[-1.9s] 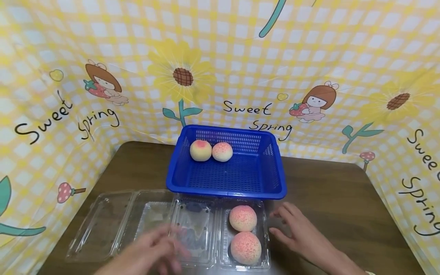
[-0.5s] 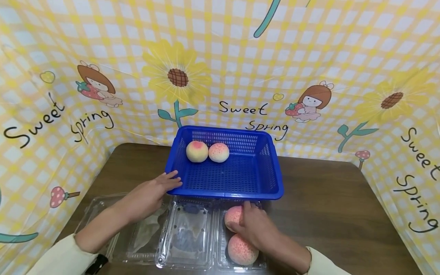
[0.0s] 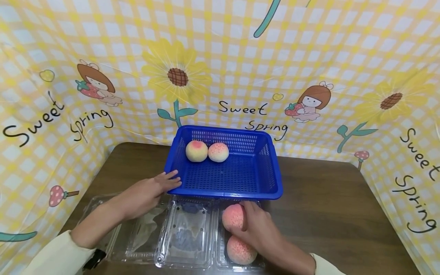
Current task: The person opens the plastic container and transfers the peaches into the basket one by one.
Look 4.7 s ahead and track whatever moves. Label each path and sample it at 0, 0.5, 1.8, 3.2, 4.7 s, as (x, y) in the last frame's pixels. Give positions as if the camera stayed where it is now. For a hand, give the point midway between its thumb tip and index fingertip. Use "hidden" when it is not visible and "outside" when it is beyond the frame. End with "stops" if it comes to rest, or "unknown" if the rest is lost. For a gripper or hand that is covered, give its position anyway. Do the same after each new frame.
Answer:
pink speckled peach: (235, 218) (240, 213) (233, 165) (200, 159) (193, 168)
right hand: (225, 214) (232, 211) (225, 162) (189, 157) (182, 166)

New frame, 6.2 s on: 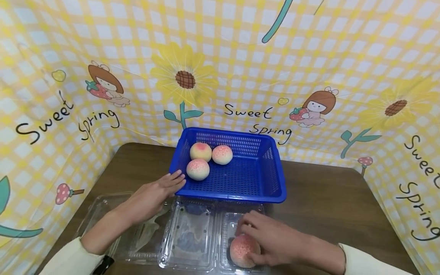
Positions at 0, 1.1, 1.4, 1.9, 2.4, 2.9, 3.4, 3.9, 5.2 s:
pink speckled peach: (245, 251) (244, 243) (242, 234) (245, 216) (247, 199) (245, 177) (237, 159) (227, 155) (219, 170)
right hand: (233, 244) (232, 245) (233, 235) (236, 219) (238, 202) (235, 179) (227, 161) (217, 156) (213, 172)

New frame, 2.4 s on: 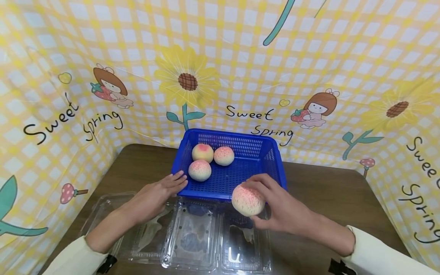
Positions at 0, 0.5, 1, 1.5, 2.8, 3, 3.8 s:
pink speckled peach: (248, 199) (246, 178) (238, 160) (228, 156) (221, 171) stops
right hand: (239, 202) (237, 179) (229, 162) (219, 157) (215, 173) stops

